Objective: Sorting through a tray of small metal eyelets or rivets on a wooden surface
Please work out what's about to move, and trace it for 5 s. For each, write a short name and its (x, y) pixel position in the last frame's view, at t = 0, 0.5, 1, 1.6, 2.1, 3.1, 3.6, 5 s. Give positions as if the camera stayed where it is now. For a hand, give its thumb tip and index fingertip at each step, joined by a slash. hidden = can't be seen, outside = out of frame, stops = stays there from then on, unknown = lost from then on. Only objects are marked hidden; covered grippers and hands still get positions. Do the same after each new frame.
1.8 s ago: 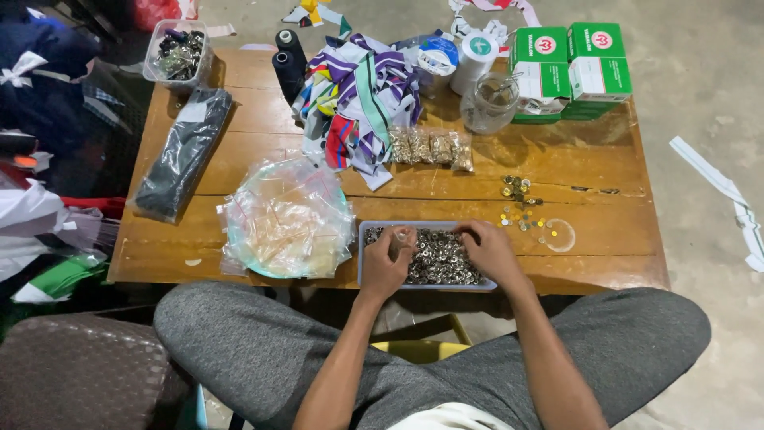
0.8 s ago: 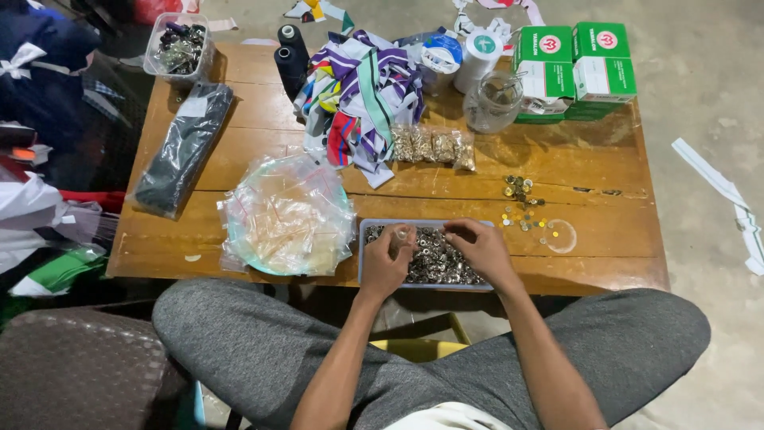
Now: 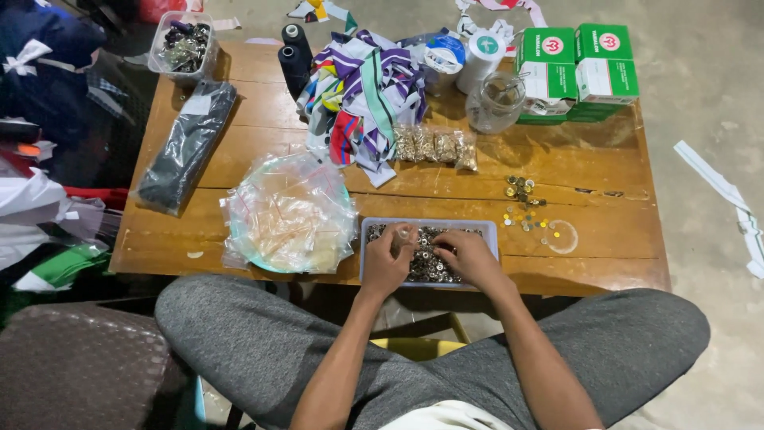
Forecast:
small clear plastic bag of eyelets: (405, 236) (405, 238) (405, 236) (408, 238) (416, 246) (422, 247) (419, 245) (427, 261)
left hand: (411, 238)/(412, 235) (412, 239)/(413, 233) (412, 241)/(413, 232) (416, 242)/(417, 235) (423, 250)/(424, 241) (436, 250)/(433, 242) (428, 246)/(430, 237) (434, 270)/(432, 254)
right hand: (436, 252)/(430, 243) (448, 244)/(441, 237) (446, 255)/(439, 245) (444, 255)/(446, 245) (459, 242)/(449, 226) (447, 236)/(443, 226) (441, 255)/(444, 252) (436, 251)/(433, 245)

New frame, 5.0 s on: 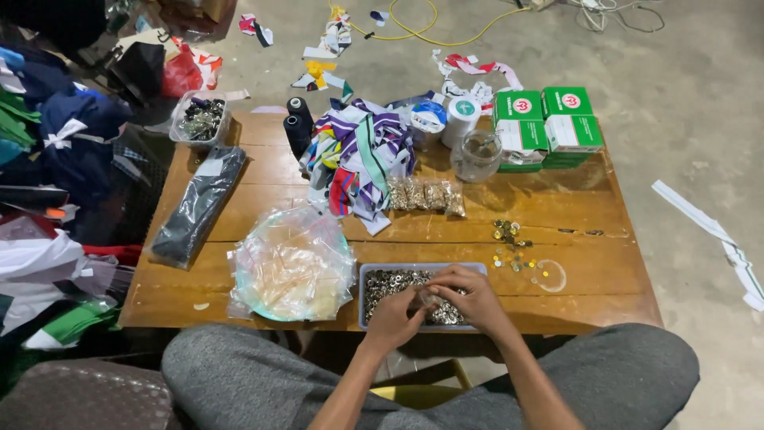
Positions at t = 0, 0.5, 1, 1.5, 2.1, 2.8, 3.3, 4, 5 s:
small clear plastic bag of eyelets: (424, 300) (407, 290) (408, 283) (397, 279) (401, 281) (406, 281) (407, 281) (419, 287) (415, 285)
left hand: (431, 309)/(428, 293) (415, 286)/(420, 277) (414, 280)/(417, 270) (403, 275)/(404, 266) (407, 277)/(406, 270) (413, 279)/(413, 271) (415, 277)/(415, 271) (428, 287)/(424, 275) (422, 286)/(422, 276)
right hand: (432, 290)/(428, 284) (458, 272)/(458, 267) (430, 297)/(431, 273) (450, 298)/(438, 285) (451, 281)/(444, 274) (443, 289)/(441, 274) (450, 289)/(443, 275) (440, 277)/(443, 268) (451, 277)/(442, 263)

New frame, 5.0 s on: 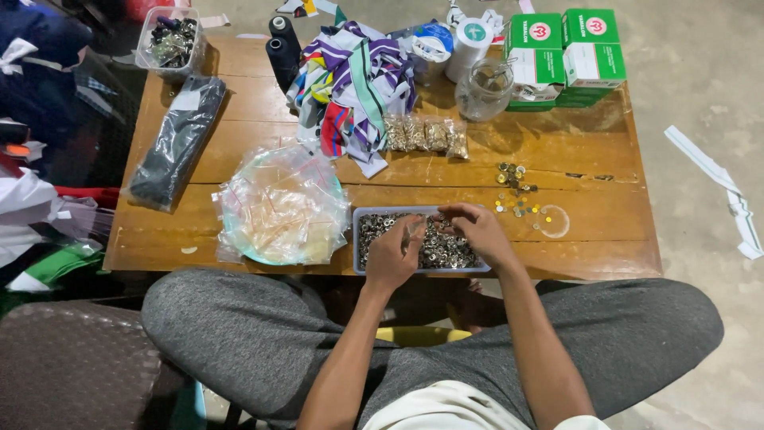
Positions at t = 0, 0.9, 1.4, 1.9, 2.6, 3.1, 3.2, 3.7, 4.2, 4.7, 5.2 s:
small clear plastic bag of eyelets: (413, 232) (422, 235) (411, 226) (406, 225) (399, 224) (409, 228) (414, 229) (411, 227) (405, 219) stops
left hand: (420, 232)/(420, 222) (430, 245)/(428, 226) (426, 234)/(418, 212) (419, 226)/(409, 208) (421, 223)/(404, 206) (425, 228)/(417, 220) (430, 234)/(424, 223) (421, 237)/(418, 214) (427, 227)/(407, 203) (419, 228)/(406, 209) (418, 221)/(405, 210)
right hand: (451, 223)/(441, 209) (432, 230)/(434, 214) (449, 229)/(445, 210) (446, 231)/(437, 214) (422, 227)/(425, 219) (442, 223)/(439, 211) (442, 224)/(437, 213) (453, 217)/(443, 204) (429, 242)/(421, 226) (451, 238)/(432, 217) (434, 229)/(430, 216)

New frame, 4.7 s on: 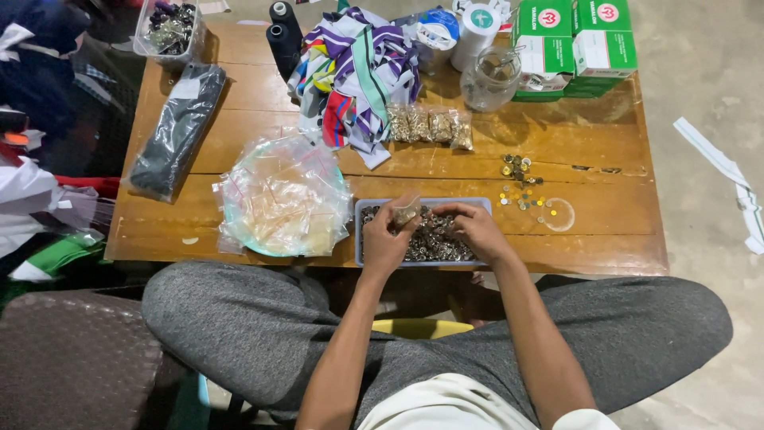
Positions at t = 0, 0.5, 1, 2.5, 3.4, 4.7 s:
right hand: (452, 229)/(434, 208) (436, 221)/(432, 208) (440, 226)/(434, 205) (449, 224)/(442, 208) (465, 217)/(454, 200) (438, 239)/(430, 219)

